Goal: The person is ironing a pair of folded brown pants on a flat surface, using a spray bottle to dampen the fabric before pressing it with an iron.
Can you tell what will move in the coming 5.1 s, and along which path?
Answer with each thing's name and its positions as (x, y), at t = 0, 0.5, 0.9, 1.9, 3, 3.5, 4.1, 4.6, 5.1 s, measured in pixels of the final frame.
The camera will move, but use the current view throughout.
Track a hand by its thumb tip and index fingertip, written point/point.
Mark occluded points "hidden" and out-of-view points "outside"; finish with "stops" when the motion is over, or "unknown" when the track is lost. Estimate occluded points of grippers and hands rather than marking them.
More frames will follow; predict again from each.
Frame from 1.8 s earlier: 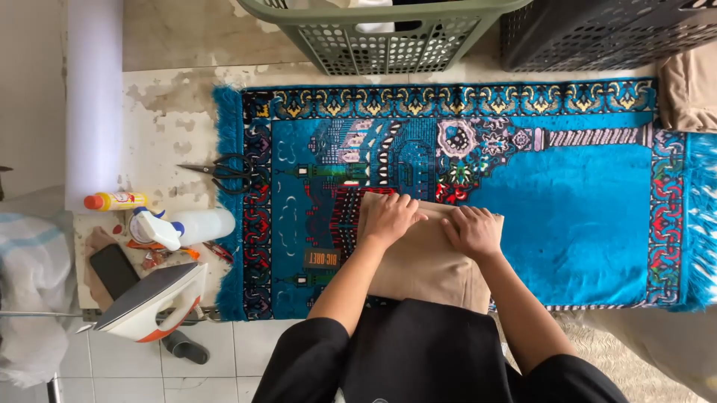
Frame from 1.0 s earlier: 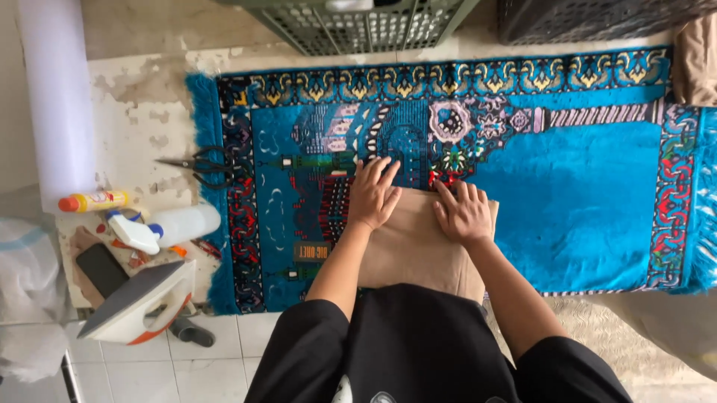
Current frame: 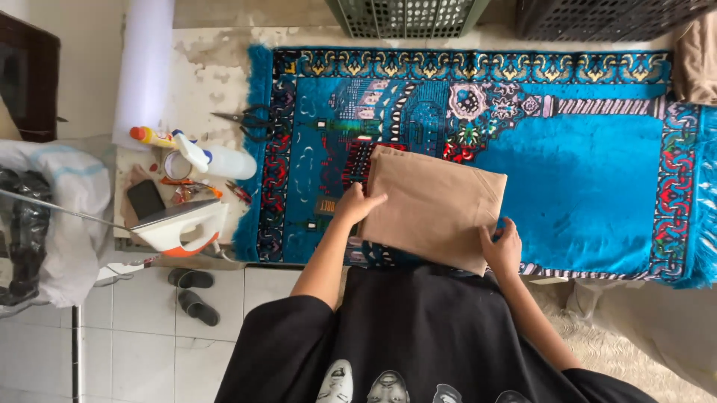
folded brown pants: (432, 209) (429, 206) (445, 189) stops
white spray bottle: (220, 161) (220, 161) (220, 161) (220, 161) (220, 161) (220, 154) (409, 277) (449, 289) (472, 303)
left hand: (389, 198)/(362, 188) (382, 207)/(373, 195) (401, 226)/(355, 204) (398, 194)/(381, 171) (305, 289)/(304, 286) (282, 330)/(290, 328) (289, 272)/(298, 265) (382, 212)/(391, 180) (381, 205)/(387, 173)
right hand: (479, 226)/(504, 217) (497, 207)/(504, 198) (509, 172)/(530, 150) (490, 231)/(496, 200) (263, 213)/(255, 163) (206, 174)/(200, 140) (393, 270)/(399, 260) (429, 288)/(440, 283) (467, 295)/(470, 297)

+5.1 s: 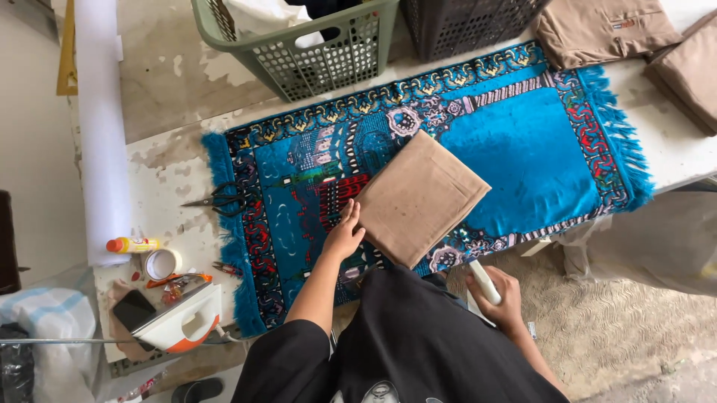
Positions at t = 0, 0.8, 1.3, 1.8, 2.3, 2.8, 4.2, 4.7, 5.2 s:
white spray bottle: (476, 288) (482, 258) (504, 269) (470, 278) (440, 276) (456, 235) (453, 237) (511, 214) (502, 184)
left hand: (364, 232)/(359, 203) (363, 228)/(360, 203) (362, 227)/(360, 203) (364, 229)/(360, 203) (361, 266)/(355, 244) (370, 304)/(370, 275) (382, 313)/(382, 329) (391, 319)/(394, 339) (393, 307)/(384, 333)
right hand: (468, 280)/(471, 282) (476, 236)/(479, 237) (497, 242)/(503, 243) (452, 283)/(463, 277) (415, 271)/(425, 260) (440, 213)/(449, 207) (428, 221)/(432, 218) (492, 188)/(492, 194) (474, 161)/(480, 168)

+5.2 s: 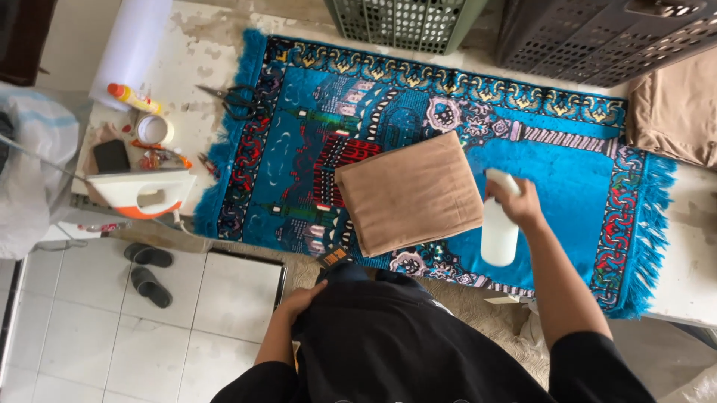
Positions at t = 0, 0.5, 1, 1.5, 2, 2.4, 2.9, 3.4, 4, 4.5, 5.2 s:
white spray bottle: (500, 223) (448, 233) (419, 267) (433, 300) (426, 303) (499, 259) (525, 261) (509, 227) (355, 231) (242, 138) (234, 137)
white and orange iron: (142, 193) (142, 193) (142, 193) (142, 193) (142, 193) (142, 193) (142, 193) (142, 193) (142, 193) (142, 193) (160, 205)
left hand: (334, 279)/(318, 296) (325, 289)/(314, 308) (302, 287)/(297, 302) (279, 273)/(273, 288) (287, 277)/(280, 293) (293, 281)/(286, 298) (298, 282)/(294, 297) (294, 281)/(287, 297) (203, 261)/(217, 268) (143, 221)/(112, 223) (180, 220)/(165, 221)
right hand: (484, 186)/(487, 196) (423, 206)/(422, 202) (384, 248)/(391, 245) (403, 272)/(410, 259) (393, 282)/(397, 270) (475, 224)/(483, 223) (484, 224)/(498, 218) (487, 192)/(494, 191) (331, 240)/(335, 203) (202, 146)/(208, 111) (334, 281)/(325, 278)

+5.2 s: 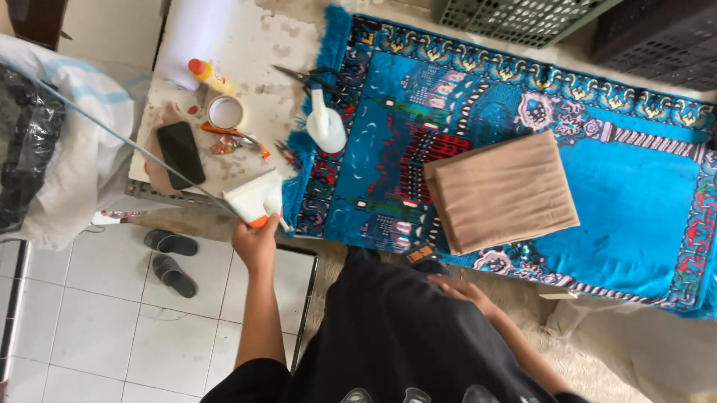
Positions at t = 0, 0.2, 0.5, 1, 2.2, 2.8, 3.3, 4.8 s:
white and orange iron: (255, 199) (295, 226) (353, 260) (523, 232) (510, 226) (512, 238) (506, 239) (478, 189)
left hand: (278, 216)/(258, 216) (317, 239)/(304, 238) (375, 272)/(355, 275) (553, 267)/(531, 261) (464, 263)/(460, 259) (450, 261)/(449, 257) (451, 262)/(450, 260) (463, 253)/(455, 258)
right hand: (441, 284)/(426, 279) (473, 300)/(460, 292) (526, 294)/(521, 285) (517, 282)/(527, 259) (512, 232)/(506, 220) (526, 252)/(515, 239) (514, 247)/(513, 241) (487, 189)/(486, 195)

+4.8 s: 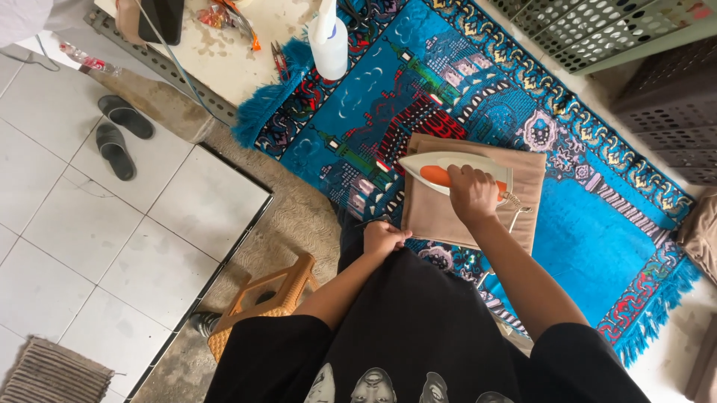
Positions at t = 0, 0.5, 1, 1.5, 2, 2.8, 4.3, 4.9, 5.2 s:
white and orange iron: (454, 176) (454, 175) (449, 230) (434, 204) (431, 205) (429, 198) (454, 181) (455, 167) (446, 164)
left hand: (412, 233)/(402, 236) (407, 239)/(401, 234) (418, 147)/(415, 134) (424, 145)/(422, 144) (424, 140)/(424, 139) (424, 142)/(423, 140) (423, 135)/(425, 137) (422, 134)/(423, 137) (417, 130)/(420, 135)
right hand: (462, 179)/(458, 183) (460, 175)/(462, 172) (446, 236)/(465, 236) (431, 205)/(448, 208) (426, 204)/(443, 209) (421, 197)/(438, 205) (456, 183)/(469, 186) (458, 166)/(470, 169) (445, 172)/(459, 172)

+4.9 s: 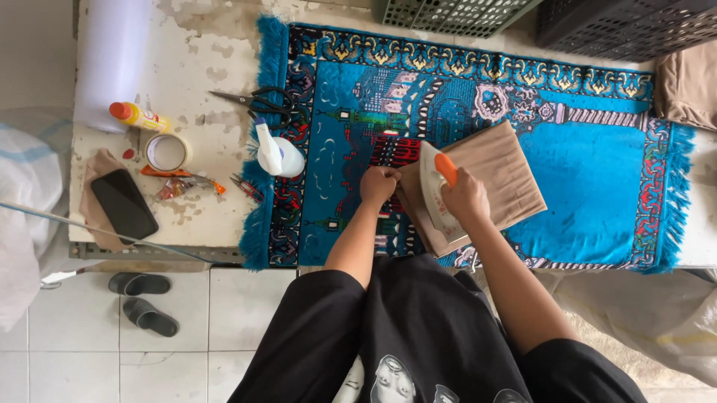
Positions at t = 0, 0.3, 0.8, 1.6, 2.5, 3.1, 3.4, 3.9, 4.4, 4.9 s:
white and orange iron: (443, 187) (433, 189) (421, 198) (422, 199) (426, 162) (434, 160) (415, 166) (421, 172) (422, 149) (450, 236)
left hand: (398, 175)/(399, 175) (392, 175)/(396, 175) (354, 228)/(352, 204) (354, 230)/(352, 204) (352, 230)/(352, 202) (351, 230)/(351, 202) (352, 229)/(351, 202) (352, 228)/(352, 202) (352, 229)/(351, 202) (362, 223)/(354, 200)
right hand: (445, 187)/(455, 180) (436, 196)/(448, 188) (421, 207)/(431, 196) (423, 206)/(432, 196) (431, 169)/(442, 162) (440, 163)/(448, 152) (422, 173)/(431, 166) (426, 184)/(436, 178) (431, 162)/(441, 157) (455, 246)/(462, 229)

